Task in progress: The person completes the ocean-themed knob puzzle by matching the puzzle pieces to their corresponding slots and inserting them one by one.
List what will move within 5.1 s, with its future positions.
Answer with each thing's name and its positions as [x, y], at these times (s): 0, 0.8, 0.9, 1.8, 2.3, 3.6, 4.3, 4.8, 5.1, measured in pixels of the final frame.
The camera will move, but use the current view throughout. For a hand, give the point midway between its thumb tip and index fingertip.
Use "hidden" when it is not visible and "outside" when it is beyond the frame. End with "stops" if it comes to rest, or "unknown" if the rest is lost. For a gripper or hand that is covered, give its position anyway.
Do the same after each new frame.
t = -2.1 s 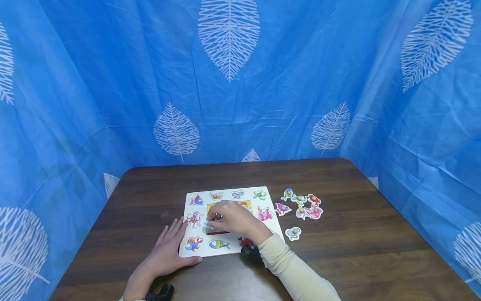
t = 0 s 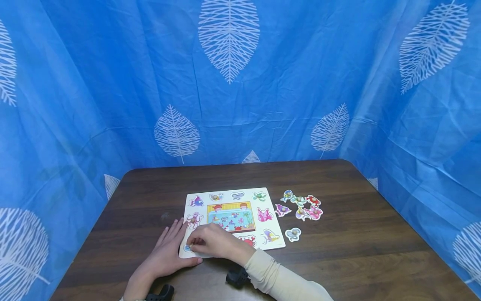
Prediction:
right hand: [190, 249] [192, 243] [193, 238] [216, 209] [236, 195] [287, 187] [288, 191] [289, 189] [284, 185]

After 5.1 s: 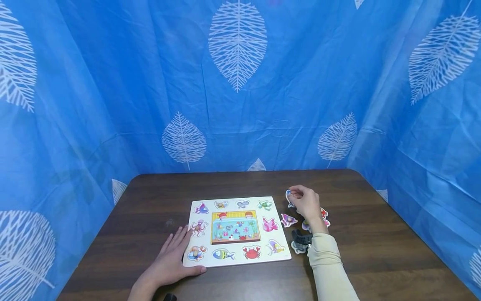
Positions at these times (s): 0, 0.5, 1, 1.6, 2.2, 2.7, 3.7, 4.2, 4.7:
blue and yellow fish puzzle piece: [290, 197] [276, 196] [261, 202] [244, 216] [231, 236] [223, 250] [220, 255] stops
right hand: [291, 193] [275, 193] [259, 201] [242, 217] [228, 237] [220, 250] [217, 258] [218, 258] [225, 247]

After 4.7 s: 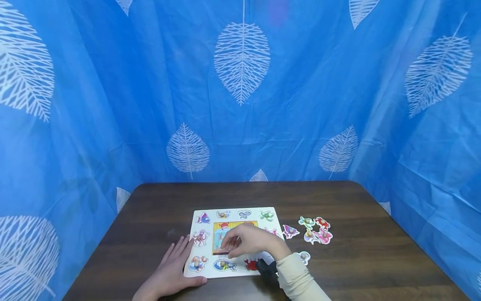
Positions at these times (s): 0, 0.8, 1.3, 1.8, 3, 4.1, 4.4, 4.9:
purple fish puzzle piece: [290, 232] [290, 232] [290, 232] [290, 232] [291, 232] [289, 227] [284, 223] [276, 217]
right hand: [227, 256] [260, 229] [277, 221] [284, 221] [291, 234] [292, 229] [286, 225] [278, 220]

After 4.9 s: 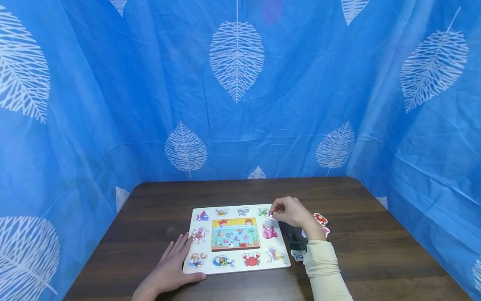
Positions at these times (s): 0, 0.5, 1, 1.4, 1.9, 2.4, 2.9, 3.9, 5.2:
purple fish puzzle piece: [272, 214] [258, 213] [244, 213] [232, 209] [219, 211] [209, 213] [200, 216] [202, 221] [203, 218]
right hand: [275, 217] [261, 216] [245, 217] [233, 213] [218, 214] [209, 215] [200, 216] [202, 222] [241, 229]

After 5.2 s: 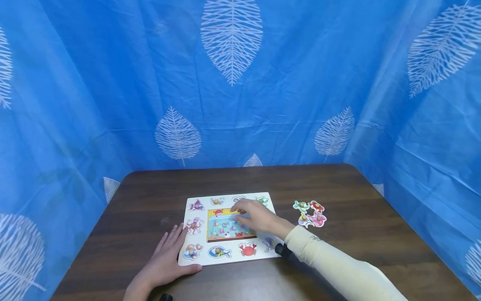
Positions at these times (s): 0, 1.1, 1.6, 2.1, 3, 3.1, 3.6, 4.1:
gray sea creature puzzle piece: [296, 240] [296, 240] [296, 240] [297, 242] [254, 214] [251, 210] [244, 204] [240, 200]
right hand: [234, 217] [289, 231] [301, 238] [300, 241] [256, 213] [253, 211] [246, 204] [243, 200]

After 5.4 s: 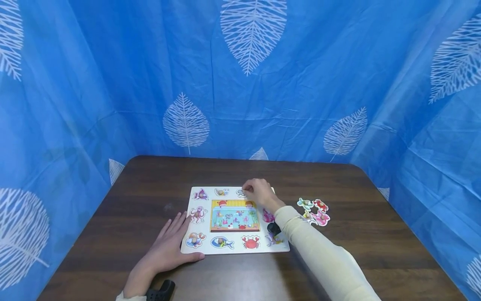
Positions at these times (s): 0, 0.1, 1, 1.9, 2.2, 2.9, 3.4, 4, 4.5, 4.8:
green turtle puzzle piece: [305, 203] [305, 203] [305, 203] [305, 203] [305, 203] [305, 203] [304, 203] [302, 201] [291, 199] [282, 197]
right hand: [244, 192] [244, 192] [248, 194] [264, 196] [275, 192] [301, 196] [308, 202] [306, 201] [294, 198] [285, 196]

